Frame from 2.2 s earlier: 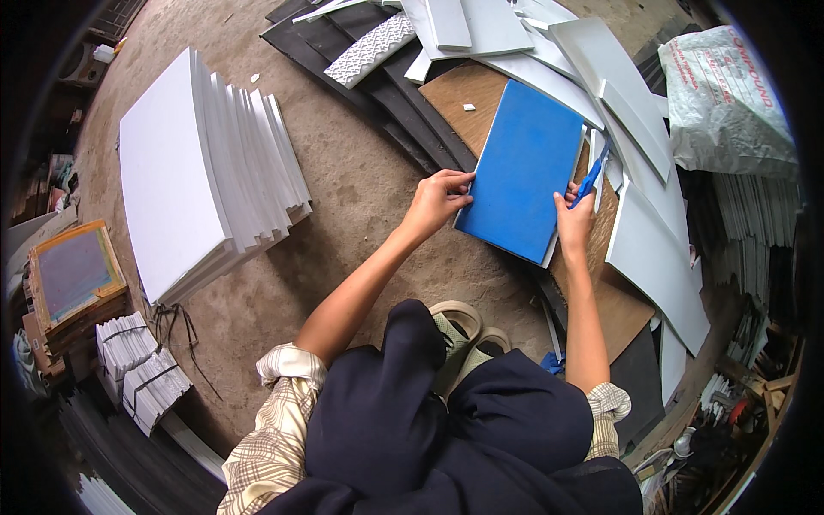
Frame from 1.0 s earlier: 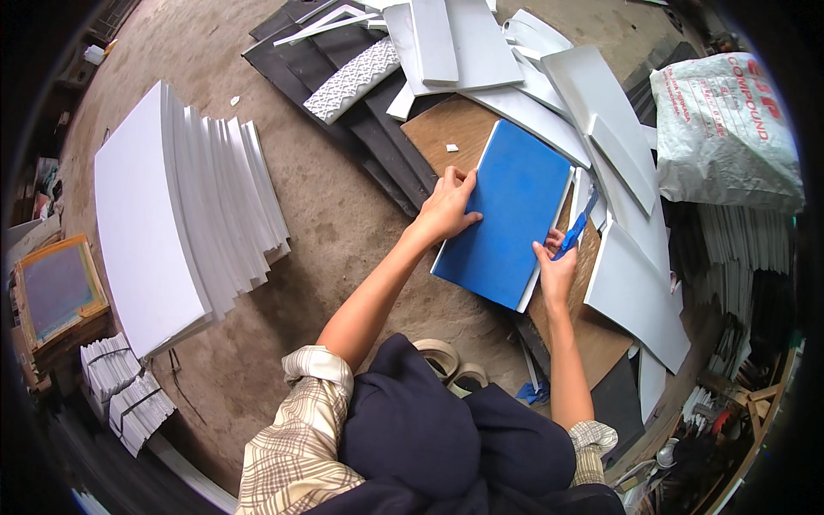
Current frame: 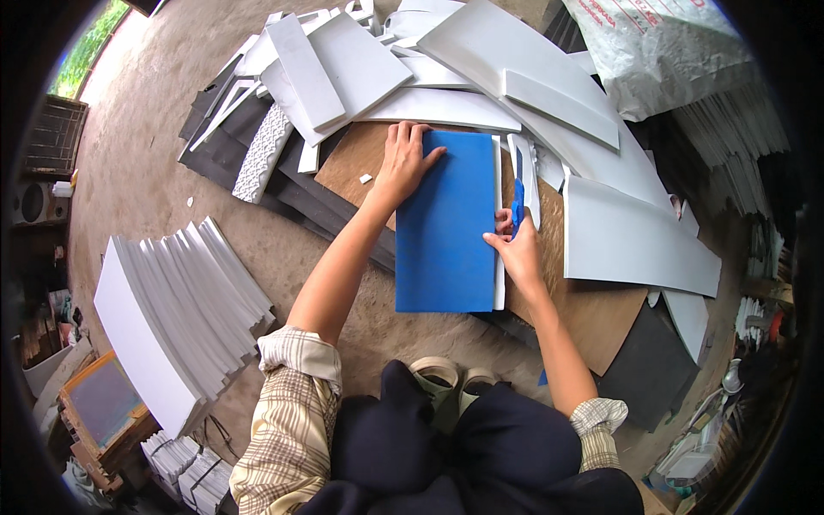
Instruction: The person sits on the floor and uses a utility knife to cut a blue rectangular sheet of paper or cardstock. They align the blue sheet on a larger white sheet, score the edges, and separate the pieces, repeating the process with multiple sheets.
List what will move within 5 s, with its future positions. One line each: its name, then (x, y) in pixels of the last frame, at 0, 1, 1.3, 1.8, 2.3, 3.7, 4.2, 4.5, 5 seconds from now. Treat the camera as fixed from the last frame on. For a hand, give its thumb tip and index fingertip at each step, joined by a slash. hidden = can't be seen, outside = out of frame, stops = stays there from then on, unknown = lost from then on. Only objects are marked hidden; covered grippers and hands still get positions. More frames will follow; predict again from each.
blue utility knife: (518, 202) (503, 187) (545, 205) (531, 228) (504, 166) (510, 272) (487, 151) (500, 188) (506, 291)
white rectangular foam sheet: (500, 264) (514, 276) (522, 231) stops
left hand: (443, 151)/(427, 126) (457, 303)/(451, 248) (454, 303)/(452, 246) (465, 276)/(458, 209) (459, 252)/(454, 170) (465, 251)/(455, 158) (469, 263)/(458, 170) (478, 258)/(467, 167) (472, 249)/(454, 159)
right hand: (487, 234)/(505, 216) (480, 217)/(497, 197) (536, 217)/(526, 221) (529, 236)/(520, 256) (499, 169)/(500, 173) (518, 283)/(519, 276) (478, 146)/(484, 145) (483, 167)/(484, 175) (504, 300)/(506, 295)

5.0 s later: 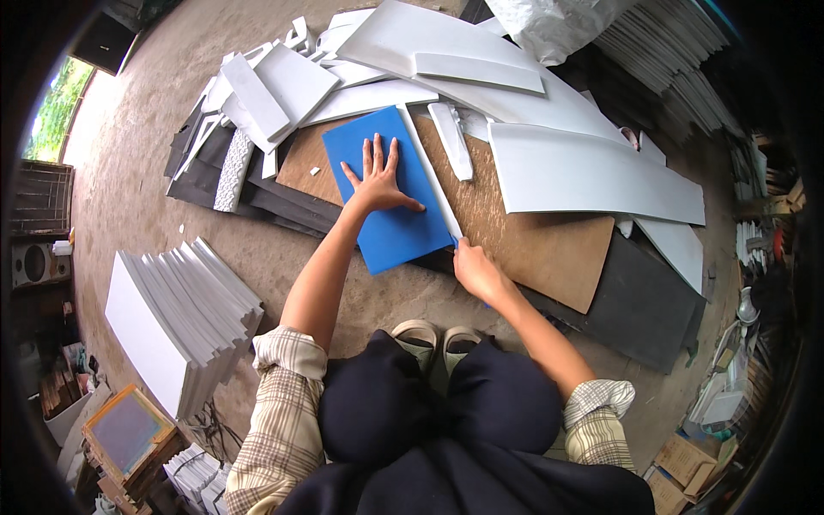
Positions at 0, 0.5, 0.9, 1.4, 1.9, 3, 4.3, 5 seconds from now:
blue rectangular sheet: (386, 191) (385, 188) (391, 190) (385, 197) (382, 190) (384, 189) (333, 205) (333, 205)
blue utility knife: (457, 243) (463, 258) (430, 129) (423, 147) (469, 251) (521, 238) (508, 223) (610, 218)
white rectangular foam sheet: (430, 174) (430, 174) (430, 174) (430, 174) (430, 174) (431, 153) (440, 183) (489, 246)
left hand: (421, 214)/(390, 141) (420, 212)/(391, 138) (426, 217)/(397, 143) (421, 222)/(391, 147) (420, 213)/(390, 141) (423, 218)/(399, 173) (382, 163)/(369, 142) (482, 145)/(493, 111)
right hand: (460, 254)/(464, 251) (462, 270)/(470, 267) (427, 133)/(437, 134) (407, 137)/(412, 147) (449, 222)/(454, 233) (454, 228)/(457, 204) (511, 233)/(522, 215) (587, 209)/(581, 185)

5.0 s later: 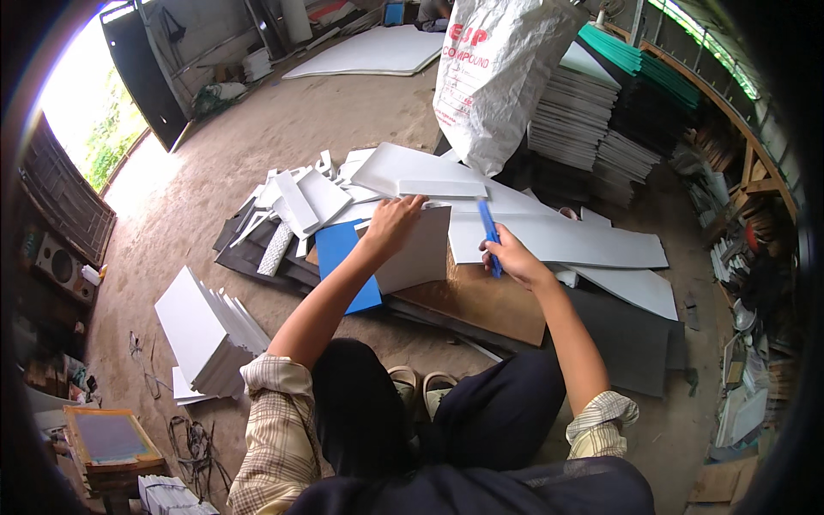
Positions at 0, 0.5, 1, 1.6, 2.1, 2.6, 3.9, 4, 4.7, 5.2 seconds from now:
blue utility knife: (489, 234) (459, 235) (457, 241) (452, 241) (449, 235) (448, 235) (442, 293) (444, 293) (466, 300) (466, 300)
white rectangular foam sheet: (415, 251) (420, 252) (414, 249) (409, 250) (410, 248) (409, 245) (404, 246) (405, 246) (269, 213) (182, 325)
left hand: (418, 216)/(422, 199) (433, 231)/(435, 206) (435, 231)/(435, 206) (432, 229)/(433, 216) (441, 216)/(434, 210) (444, 217)/(436, 212) (444, 223)/(434, 213) (441, 222)/(432, 211) (225, 261)/(220, 253) (180, 366)/(175, 365)
right hand: (485, 241)/(483, 231) (461, 249)/(472, 255) (454, 256)/(467, 259) (451, 257)/(463, 262) (457, 258)/(461, 256) (454, 260)/(458, 258) (444, 307)/(449, 309) (444, 309)/(450, 311) (350, 239)/(352, 237) (217, 328)/(218, 295)

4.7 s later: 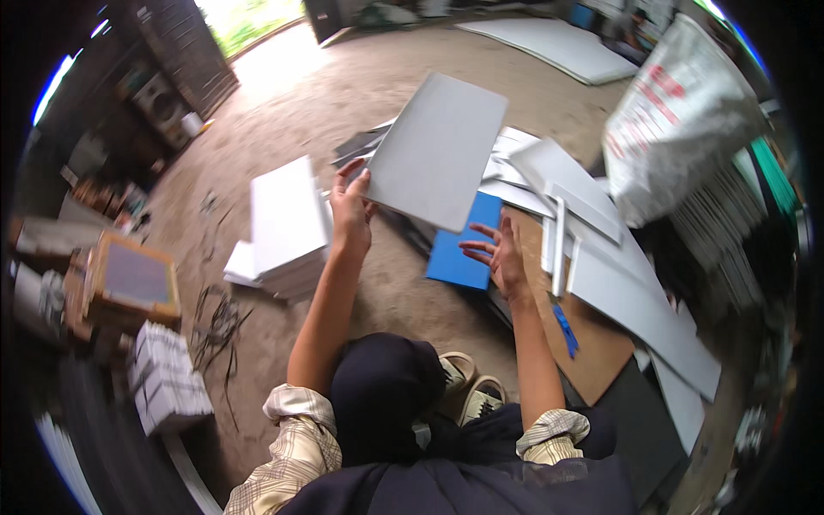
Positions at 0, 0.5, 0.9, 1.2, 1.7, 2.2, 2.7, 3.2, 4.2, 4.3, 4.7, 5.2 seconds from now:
blue rectangular sheet: (463, 245) (463, 245) (463, 245) (463, 245) (463, 245) (463, 245) (463, 245) (470, 234) (533, 285) stops
blue utility knife: (564, 327) (564, 327) (564, 327) (564, 327) (575, 330) (634, 341) (588, 333) (571, 296) (604, 317) (599, 307) stops
white rectangular foam sheet: (435, 151) (282, 212) stops
long white foam sheet: (640, 313) (640, 313) (640, 313) (640, 313) (640, 313) (623, 314) (592, 337) (589, 324) (600, 318) stops
left hand: (367, 175)/(363, 165) (257, 252)/(252, 248) (312, 234)/(299, 222) (476, 271)/(476, 260) (542, 279)/(543, 274) (554, 298)/(546, 272) (475, 302)/(476, 280) (469, 280)/(464, 255) (501, 239)/(493, 236) (499, 249)/(492, 240) (491, 270)/(496, 251) (492, 275)/(496, 257)
right hand: (506, 220)/(501, 217) (318, 234)/(334, 202) (373, 238)/(373, 214) (556, 295)/(562, 285) (571, 341)/(581, 330) (625, 346)/(636, 345) (582, 344)/(592, 337) (561, 310)/(573, 304) (594, 316)/(606, 308) (582, 316)/(596, 307) (580, 324)/(598, 311) (580, 326)/(600, 313)

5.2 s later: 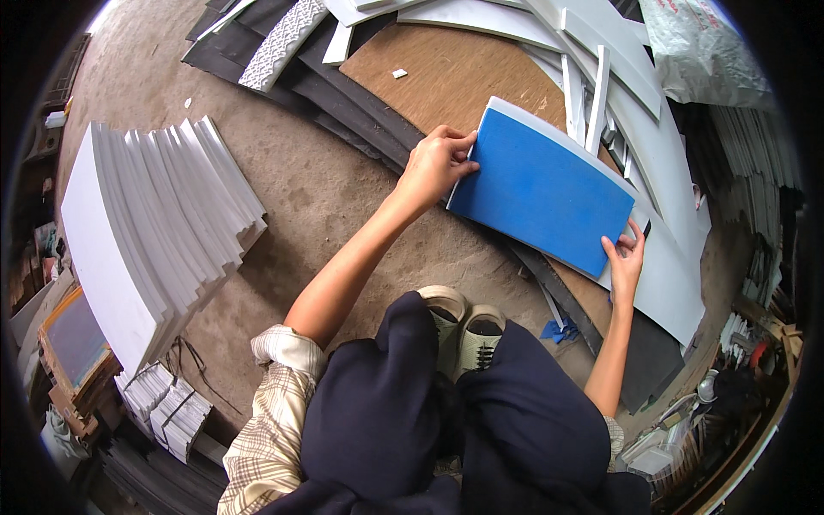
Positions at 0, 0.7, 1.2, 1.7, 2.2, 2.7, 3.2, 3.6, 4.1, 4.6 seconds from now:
blue rectangular sheet: (545, 191) (543, 193) (546, 196) (540, 188) (514, 176) (533, 177) (534, 177) (540, 179) stops
long white foam sheet: (641, 234) (641, 234) (626, 241) (614, 237) (608, 223) (621, 230) stops
thin white foam strip: (597, 100) (597, 100) (601, 93) (646, 99) (645, 124) stops
narrow white foam offcut: (574, 100) (574, 100) (575, 97) (600, 113) (597, 113) (597, 113) (597, 113) (597, 113) hidden hidden
left hand: (473, 168)/(478, 135) (473, 168)/(480, 134) (473, 168)/(460, 138) (459, 153)/(445, 118) (434, 148)/(426, 115) (463, 148)/(460, 116) (468, 147)/(466, 115) (462, 146)/(469, 111) (455, 141)/(478, 115) (445, 190)/(483, 120)
right hand: (604, 238)/(629, 220) (601, 239)/(627, 220) (564, 131)/(608, 109) (604, 144)/(639, 111) (587, 157)/(613, 137) (583, 221)/(617, 202) (589, 220)/(624, 201) (600, 224)/(622, 210) (592, 223)/(614, 204) (588, 219)/(609, 202)

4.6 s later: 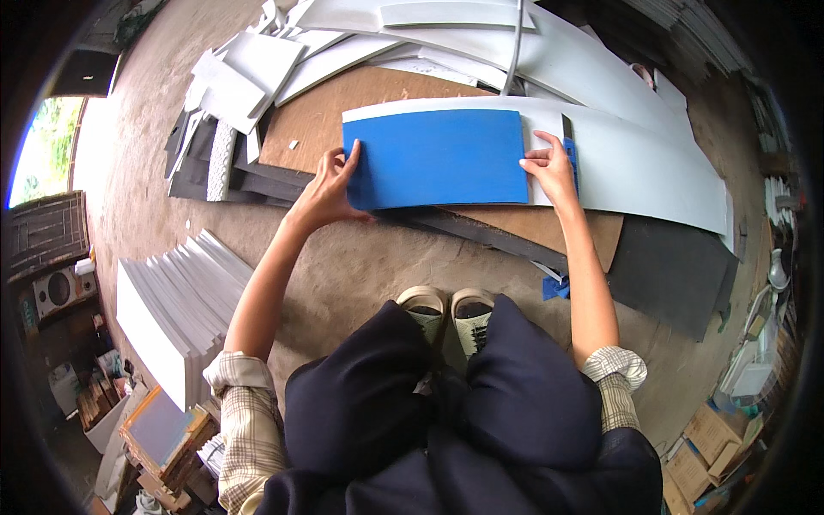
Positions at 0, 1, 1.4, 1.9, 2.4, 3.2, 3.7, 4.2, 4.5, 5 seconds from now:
blue utility knife: (570, 154) (570, 154) (571, 151) (563, 158) (540, 131) (525, 148) (530, 233) (547, 179) (523, 131) (525, 141)
left hand: (368, 209)/(358, 142) (465, 217)/(483, 159) (486, 212)/(502, 165) (494, 207)/(501, 155) (495, 211)/(504, 142) stops
right hand: (519, 163)/(533, 134) (515, 166)/(529, 141) (556, 167)/(576, 153) (552, 161)/(553, 170) (531, 138)/(536, 140) (512, 132)/(513, 139) (523, 218)/(525, 217) (535, 171)/(542, 176) (515, 117)/(521, 123) (514, 121)/(515, 123)

